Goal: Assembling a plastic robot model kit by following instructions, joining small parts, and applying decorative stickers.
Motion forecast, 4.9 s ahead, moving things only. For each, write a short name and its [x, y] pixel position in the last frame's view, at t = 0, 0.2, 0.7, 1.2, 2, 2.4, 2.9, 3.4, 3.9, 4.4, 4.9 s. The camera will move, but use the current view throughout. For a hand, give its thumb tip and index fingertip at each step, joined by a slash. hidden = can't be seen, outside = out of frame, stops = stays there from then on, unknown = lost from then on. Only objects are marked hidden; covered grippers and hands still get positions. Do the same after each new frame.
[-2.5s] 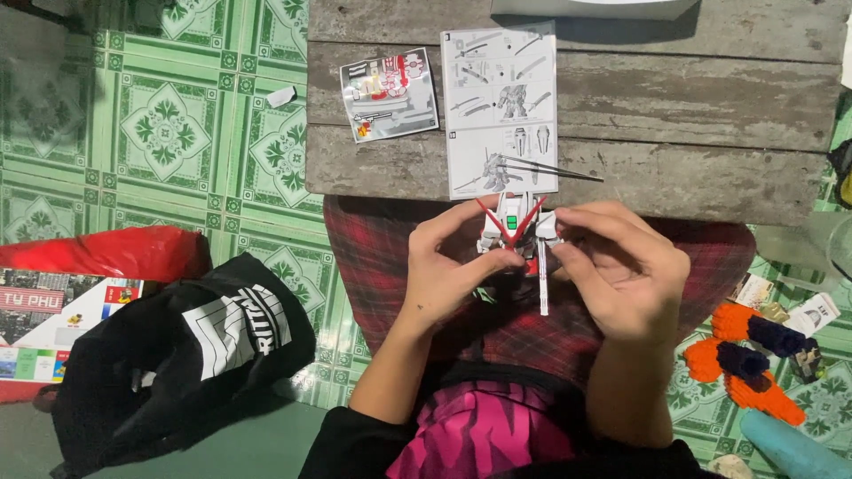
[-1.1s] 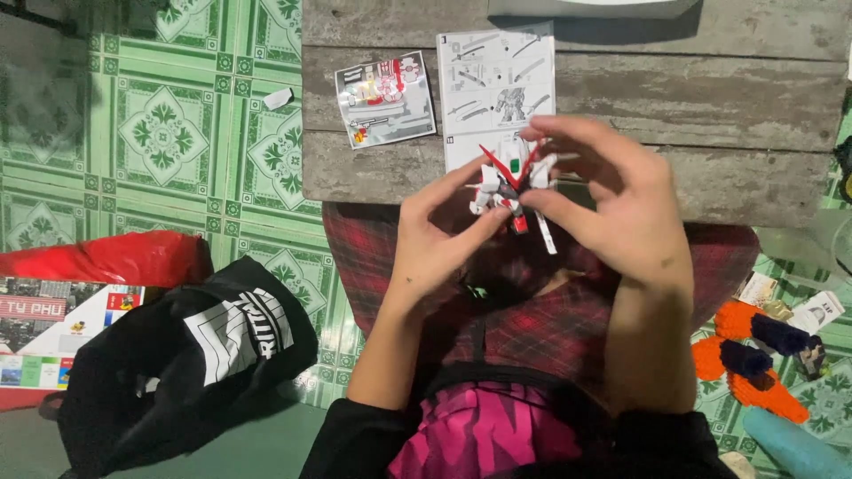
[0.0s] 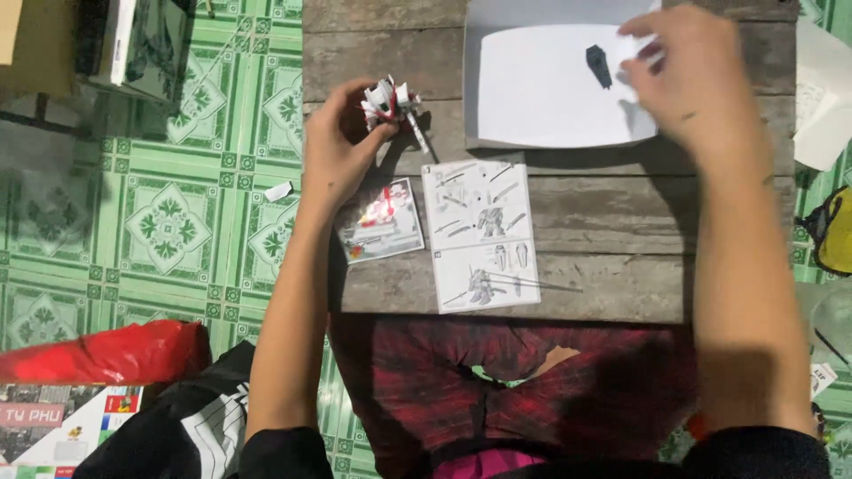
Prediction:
white and red robot model: [387, 104] [388, 111] [393, 120] [397, 120] [397, 120] [397, 120] [395, 117] [394, 111] [391, 114] [391, 110] [410, 150]
black plastic shield piece: [599, 65] [589, 62] [585, 161] [553, 284] [491, 299] [487, 284] stops
left hand: [390, 134]/[377, 83] [393, 146]/[377, 83] [384, 164]/[367, 84] [416, 270]/[417, 262] [496, 327]/[493, 301] [416, 245]/[400, 227] [394, 144]/[376, 96] [394, 137]/[376, 91] [395, 140]/[375, 96] [395, 136]/[374, 99] [384, 138]/[345, 98]
right hand: [637, 68]/[627, 33] [596, 82]/[603, 54] [598, 172]/[601, 140] [570, 297]/[576, 253] [519, 324]/[516, 309] [467, 142]/[453, 116] [431, 115]/[421, 99] [432, 112]/[417, 81] [434, 115]/[423, 96] [447, 109]/[449, 105] [547, 265]/[539, 253]

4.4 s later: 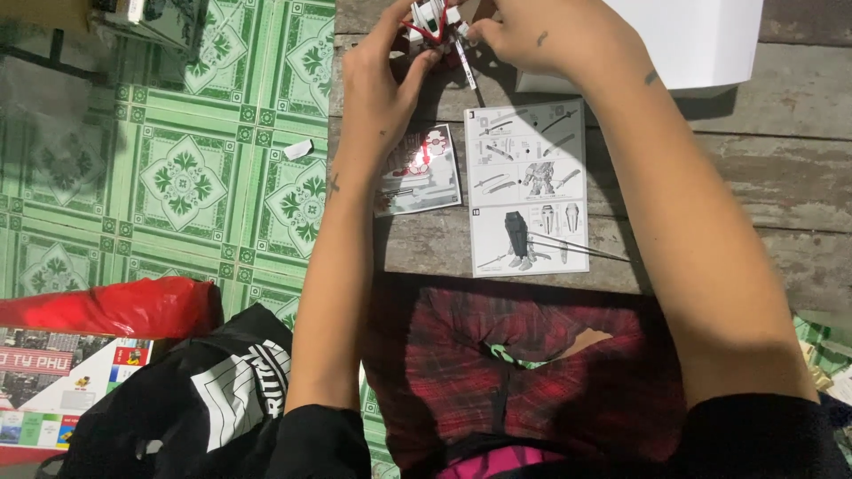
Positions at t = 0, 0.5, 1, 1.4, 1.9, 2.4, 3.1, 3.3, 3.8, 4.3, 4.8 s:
white and red robot model: [433, 25] [457, 54] stops
black plastic shield piece: [516, 233] [516, 233] [529, 242] [631, 250] [676, 270] [661, 254] [659, 245] [661, 246] [660, 246] [605, 259] [558, 233]
glossy sticker sheet: [421, 169] [421, 169] [421, 169] [421, 169] [421, 169] [421, 169] [421, 169] [421, 169] [417, 172] [456, 228] [502, 275]
dark metal tweezers: [580, 249] [580, 249] [580, 249] [610, 252] [645, 245] [649, 253] stops
left hand: [435, 55]/[418, 1] [423, 55]/outside [467, 219]/[481, 207] [512, 248]/[508, 234] [511, 253]/[502, 239] [427, 233]/[418, 275] [427, 224]/[416, 270] [431, 224]/[419, 266] [390, 181]/[346, 152] [427, 233]/[388, 178] [466, 270]/[444, 206]
right hand: [492, 29]/[493, 30] [597, 197]/[591, 182] [515, 247]/[516, 237] [616, 250]/[631, 247] [654, 265]/[678, 254] [665, 265]/[694, 248] [670, 255]/[699, 232] [670, 258]/[694, 237] [670, 257]/[697, 236] [614, 266]/[636, 242] [584, 246]/[577, 229]

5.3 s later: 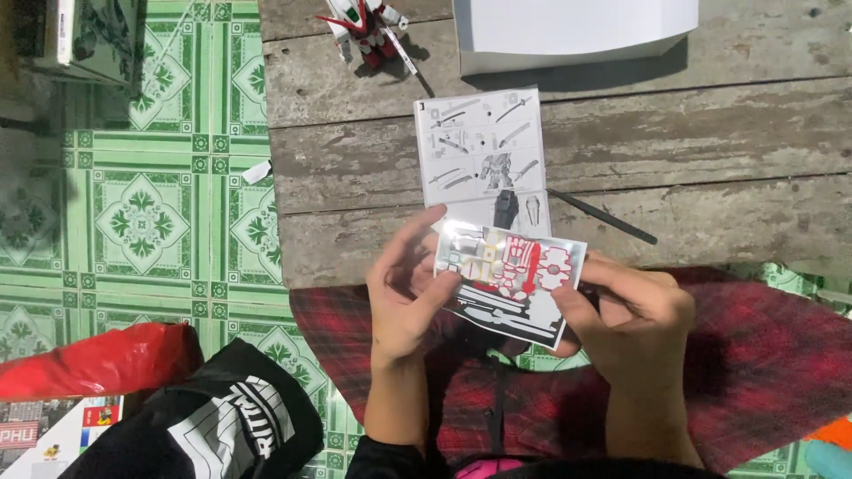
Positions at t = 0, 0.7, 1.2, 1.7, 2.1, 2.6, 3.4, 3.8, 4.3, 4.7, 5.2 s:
glossy sticker sheet: [507, 282] [507, 298] [506, 285] [496, 285] [483, 295] [477, 309] [479, 303] [480, 303] [492, 290] [496, 301] [522, 295]
left hand: [456, 282]/[436, 212] [454, 300]/[438, 229] [504, 318]/[499, 291] [501, 317]/[492, 293] [499, 331]/[493, 312] [501, 335]/[489, 310] [505, 329]/[493, 306] [507, 331]/[498, 311] [502, 327]/[496, 308] [476, 331]/[474, 332] [454, 297]/[463, 297]
right hand: [563, 296]/[562, 268] [559, 310]/[562, 293] [565, 292]/[573, 261] [530, 301]/[532, 291] [518, 324]/[523, 308] [518, 336]/[518, 318] [521, 335]/[520, 316] [523, 333]/[518, 315] [554, 308]/[559, 258] [543, 319]/[558, 295] [585, 320]/[588, 292]

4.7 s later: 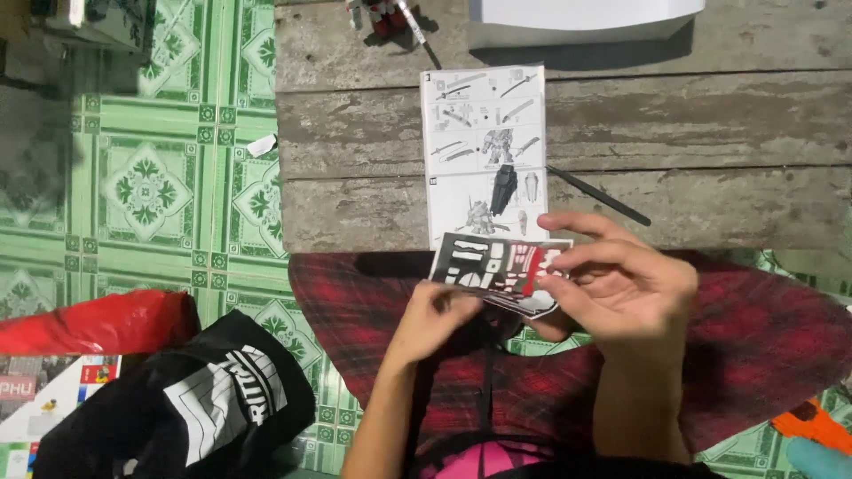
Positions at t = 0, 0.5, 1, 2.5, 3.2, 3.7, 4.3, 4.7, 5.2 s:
glossy sticker sheet: [498, 273] [526, 268] [494, 229] [459, 268] [471, 268] [475, 270] [483, 266] [490, 272] [499, 271]
left hand: [477, 308]/[475, 309] [457, 275]/[467, 277] [424, 301]/[436, 297] [488, 297]/[477, 283] [500, 299]/[494, 283] [506, 302]/[498, 283] [504, 303]/[496, 278] [509, 302]/[506, 279] [512, 302]/[511, 279]
right hand: [543, 290]/[559, 266] [584, 289]/[589, 260] [552, 241]/[556, 223] [497, 275]/[496, 282] [514, 274]/[514, 273] [512, 280]/[516, 274] [517, 290]/[519, 277] [523, 274]/[521, 271] [529, 269]/[528, 263]

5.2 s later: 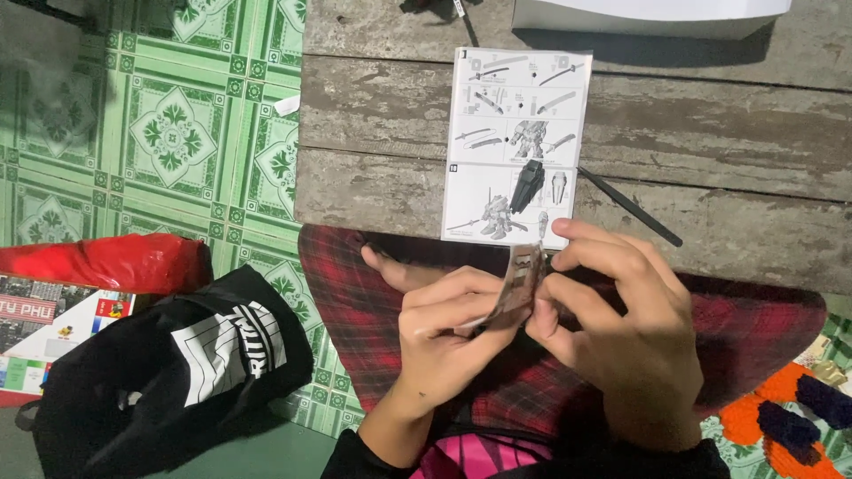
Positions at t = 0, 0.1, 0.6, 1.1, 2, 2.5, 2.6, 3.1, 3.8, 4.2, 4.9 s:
glossy sticker sheet: [514, 289] [513, 283] [504, 281] [513, 297] [444, 253] [444, 253] [449, 258] [501, 292] [509, 303] [509, 297] [502, 286]
dark metal tweezers: [631, 206] [631, 206] [631, 206] [631, 206] [618, 199] [657, 279] [686, 332] [703, 398] [707, 401] [705, 394] [701, 373]
left hand: [523, 323]/[525, 300] [519, 320]/[522, 297] [520, 315]/[519, 298] [512, 333]/[519, 305] [463, 280]/[463, 281] [461, 289]/[449, 271] [466, 296]/[452, 278] [510, 329]/[504, 308] [527, 343]/[520, 324] [527, 337]/[517, 324] [520, 323]/[514, 316]
right hand: [547, 291]/[546, 285] [541, 297]/[547, 292] [531, 299]/[541, 298] [537, 301]/[536, 299] [597, 212]/[607, 175] [659, 233]/[661, 225] [688, 284]/[665, 282] [599, 363]/[608, 373] [583, 378]/[598, 355] [581, 355]/[599, 353] [593, 340]/[606, 340]

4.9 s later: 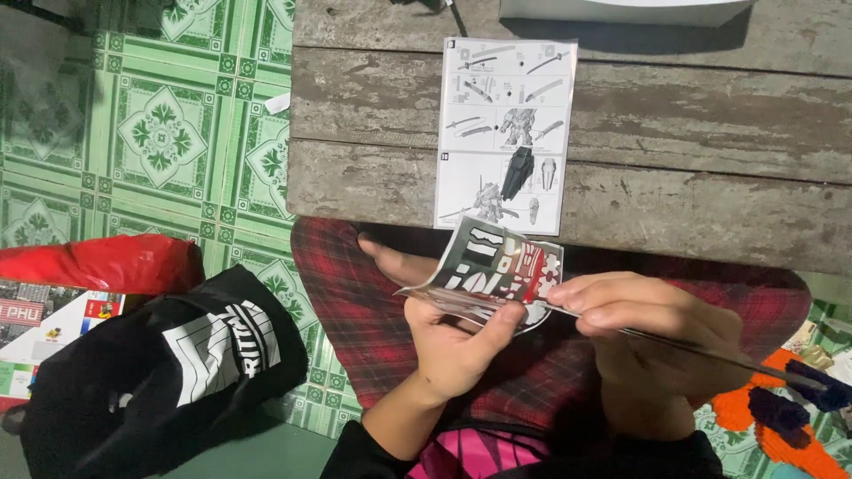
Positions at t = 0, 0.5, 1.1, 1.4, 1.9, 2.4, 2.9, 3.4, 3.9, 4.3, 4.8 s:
glossy sticker sheet: [493, 274] [489, 276] [489, 277] [484, 274] [486, 275] [484, 275] [488, 277] [482, 293] [340, 157] [373, 127] [373, 127]
dark metal tweezers: [686, 346] [671, 351] [657, 372] [647, 373] [650, 368] [637, 364] [666, 352] [676, 294] [692, 252] [680, 234] [663, 246]
thin red sticker: hidden hidden hidden hidden hidden hidden [539, 275] [542, 280] [571, 233] [557, 235] [538, 241]
left hand: [510, 311]/[505, 303] [510, 313]/[503, 299] [512, 312]/[505, 298] [511, 309]/[506, 298] [511, 310]/[505, 301] [510, 306]/[501, 293] [508, 304]/[497, 297] [483, 326]/[484, 299] [361, 196]/[311, 145] [362, 154]/[307, 114] [524, 263]/[526, 237]
right hand: [582, 322]/[594, 321] [563, 334]/[582, 318] [553, 333]/[570, 321] [552, 336]/[569, 321] [551, 326]/[572, 321] [546, 331]/[566, 320] [576, 322]/[597, 311] [629, 309]/[644, 282] [627, 256]/[674, 244] [628, 239]/[667, 220] [592, 258]/[642, 236]

